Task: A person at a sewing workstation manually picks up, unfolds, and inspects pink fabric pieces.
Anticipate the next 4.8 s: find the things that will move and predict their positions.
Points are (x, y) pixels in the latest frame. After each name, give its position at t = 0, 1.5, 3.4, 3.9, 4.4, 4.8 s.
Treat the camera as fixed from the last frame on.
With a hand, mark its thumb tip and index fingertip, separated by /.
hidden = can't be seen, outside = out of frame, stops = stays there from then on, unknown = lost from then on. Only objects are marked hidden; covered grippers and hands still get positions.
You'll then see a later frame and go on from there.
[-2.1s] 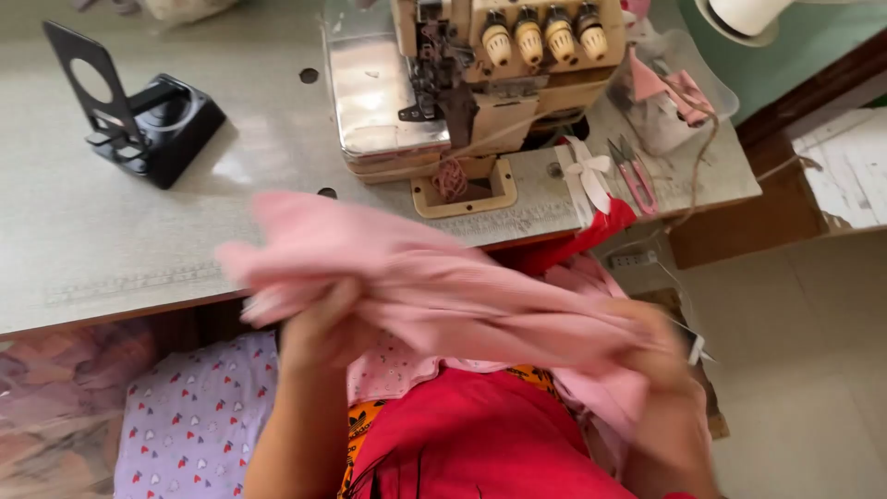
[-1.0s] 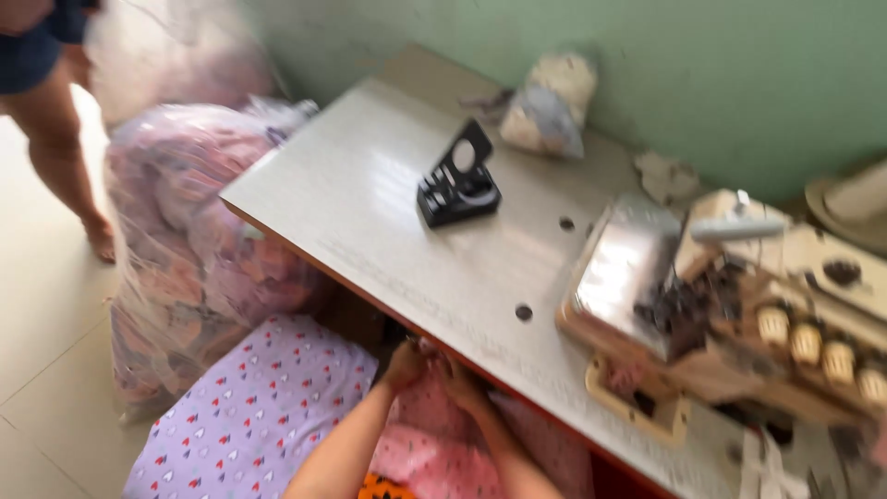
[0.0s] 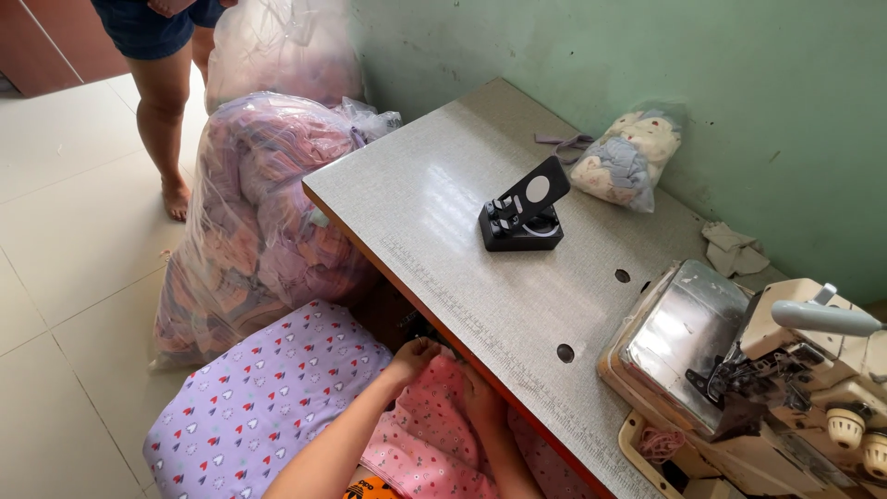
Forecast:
pink printed fabric piece: (432, 432) (437, 457) outside (624, 492) (587, 494) outside
left hand: (437, 344)/(440, 354) (447, 407)/(434, 400) (492, 473)/(518, 457) (520, 493)/(495, 488) (520, 419)/(511, 380) (505, 448)/(532, 437)
right hand: (466, 364)/(454, 360) (452, 422)/(447, 423) unknown

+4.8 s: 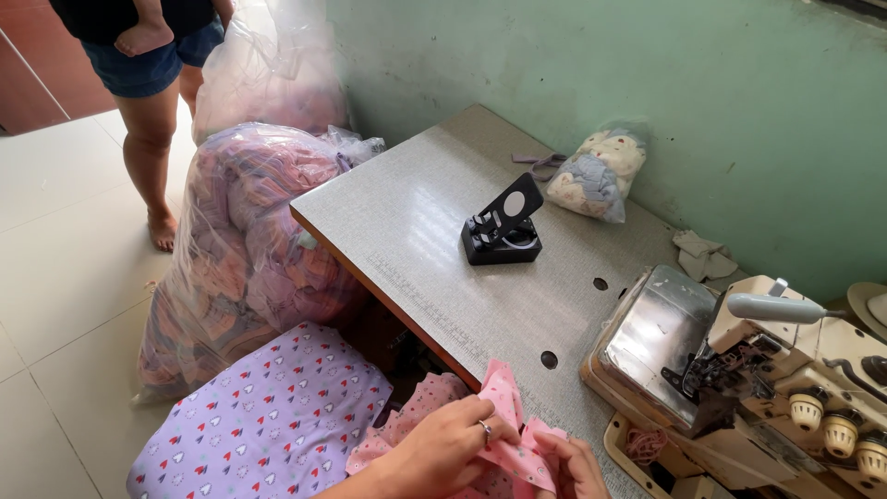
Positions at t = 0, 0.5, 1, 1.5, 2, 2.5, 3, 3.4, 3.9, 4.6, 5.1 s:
pink printed fabric piece: (510, 446) (520, 488) (503, 490) (506, 495) outside outside (647, 465) (600, 400) (554, 359) (526, 385) (619, 464)
left hand: (491, 454)/(516, 440) (523, 468)/(523, 472) (529, 438)/(524, 447) (535, 441)/(523, 443) (568, 438)/(541, 439) outside outside (775, 309)/(770, 299) (583, 206)/(569, 227) (464, 228)/(459, 249) (497, 281)/(503, 291)
right hand: (546, 486)/(535, 441) (556, 459)/(551, 447) (538, 441)/(558, 413) (542, 448)/(560, 416) (573, 452)/(591, 416) outside (708, 476)/(664, 451) (619, 426)/(607, 445) (629, 449)/(624, 446) (634, 467)/(666, 483) outside

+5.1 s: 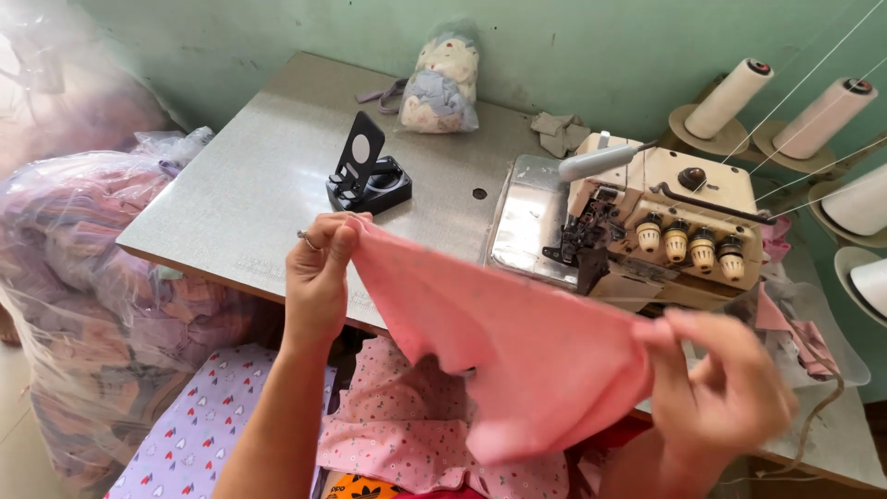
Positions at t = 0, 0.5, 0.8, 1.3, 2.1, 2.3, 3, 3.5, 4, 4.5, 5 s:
pink printed fabric piece: (506, 349) (430, 322) (461, 331) (456, 330) (464, 324) (466, 322) (475, 310) (482, 293) (483, 272) (466, 261) (533, 372)
left hand: (347, 232)/(359, 239) (387, 164)/(402, 168) (554, 237)/(547, 237) (553, 284)/(560, 261) (570, 279)/(562, 251) (569, 280)/(561, 248) (580, 277)/(561, 217) (557, 440)/(557, 326) (519, 302)/(543, 283) (522, 216)/(521, 220) (544, 402)/(529, 393)
right hand: (645, 339)/(675, 325) (534, 390)/(532, 386) (497, 405)/(505, 414) (506, 451)/(511, 457) (515, 441)/(514, 438) (513, 442)/(513, 439) (525, 402)/(522, 402) (559, 401)/(556, 388) (554, 340)/(554, 321) (562, 291)/(563, 278) (605, 295)/(600, 295)

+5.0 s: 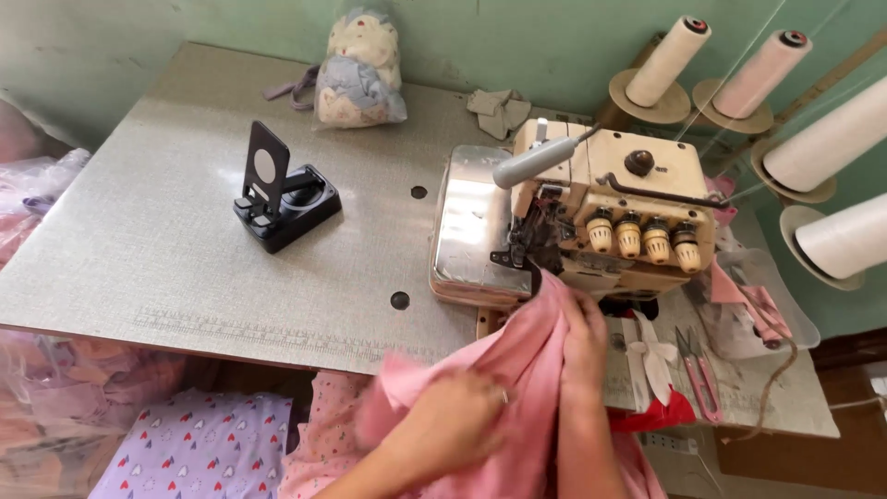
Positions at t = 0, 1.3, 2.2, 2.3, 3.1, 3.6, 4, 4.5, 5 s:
pink printed fabric piece: (499, 388) (332, 418) (365, 468) (363, 468) (358, 461) (368, 475) (367, 476) (358, 472) (303, 469)
left hand: (513, 424)/(496, 414) (315, 399)/(324, 335) (393, 379)/(396, 347) (392, 386)/(389, 394) (358, 358)/(359, 366) (390, 384)/(396, 382) (388, 389)/(399, 381) (372, 368)/(382, 368) (347, 323)/(367, 315)
right hand: (564, 292)/(559, 291) (437, 346)/(407, 359) (426, 386)/(432, 383) (421, 390)/(423, 385) (412, 402)/(402, 405) (401, 385)/(403, 386) (398, 383)/(405, 387) (392, 399)/(398, 386) (358, 424)/(371, 411)

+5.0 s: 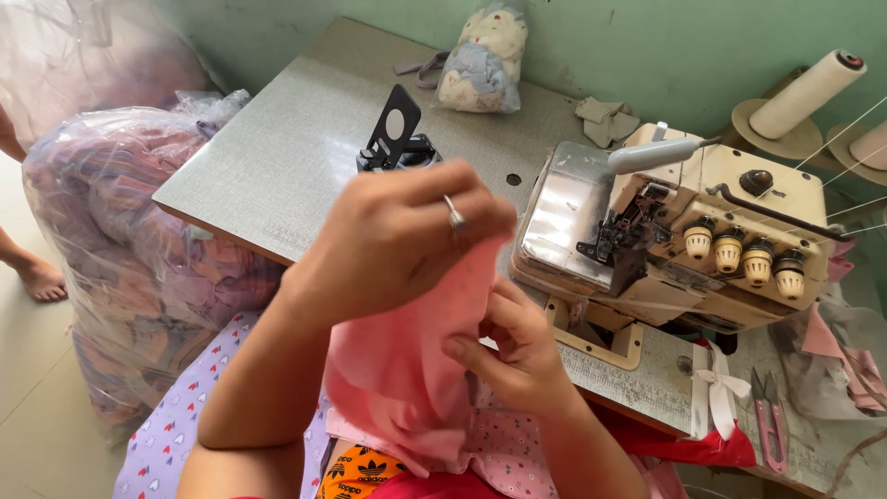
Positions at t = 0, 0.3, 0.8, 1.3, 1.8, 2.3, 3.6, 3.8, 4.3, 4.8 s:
pink printed fabric piece: (413, 347) (415, 284) (383, 286) (386, 287) (406, 299) (395, 305) (481, 322) (486, 319) (487, 312) (496, 298)
left hand: (496, 221)/(506, 226) (415, 109)/(437, 112) (368, 107)/(375, 127) (358, 123)/(361, 145) (301, 156)/(310, 175) (282, 172)/(298, 188) (594, 277)/(600, 257) (598, 269)/(596, 258) (603, 280)/(594, 234) (616, 274)/(596, 214)
right hand: (448, 339)/(457, 334) (476, 319)/(468, 311) (481, 324)/(487, 329) (496, 338)/(492, 337) (516, 331)/(524, 334) (504, 338)/(540, 330) (527, 455)/(541, 452) (539, 440)/(549, 440) (538, 431)/(542, 432) (550, 410)/(550, 413)

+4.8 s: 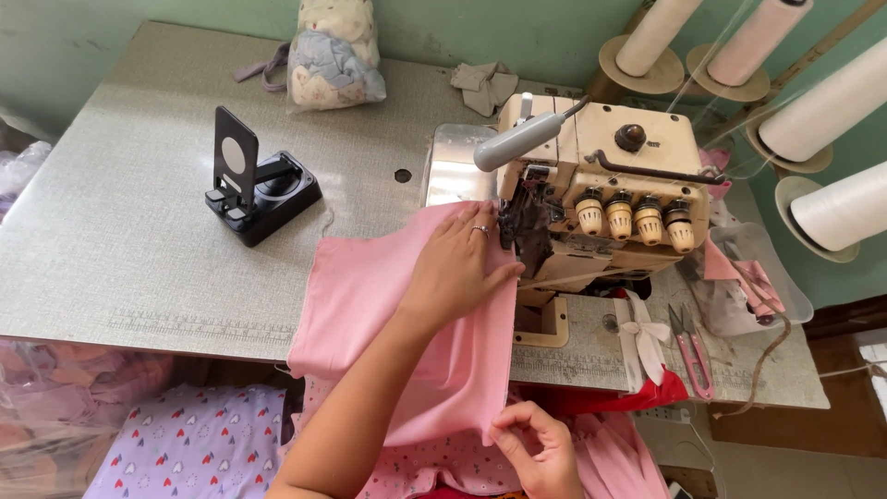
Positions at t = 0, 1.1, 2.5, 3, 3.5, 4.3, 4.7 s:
pink printed fabric piece: (409, 326) (411, 300) (377, 270) (406, 279) (396, 240) (387, 227) (385, 234)
left hand: (524, 265)/(491, 204) (492, 386)/(495, 377) (232, 217)/(196, 183) (480, 302)/(483, 300) (464, 262)/(483, 252) (445, 245)/(463, 243) (491, 273)/(486, 227)
right hand: (493, 428)/(494, 430) (507, 377)/(506, 362) (509, 374)/(508, 374) (527, 385)/(524, 383) (500, 322)/(500, 317) (501, 278)/(503, 272) (500, 284)/(502, 275)

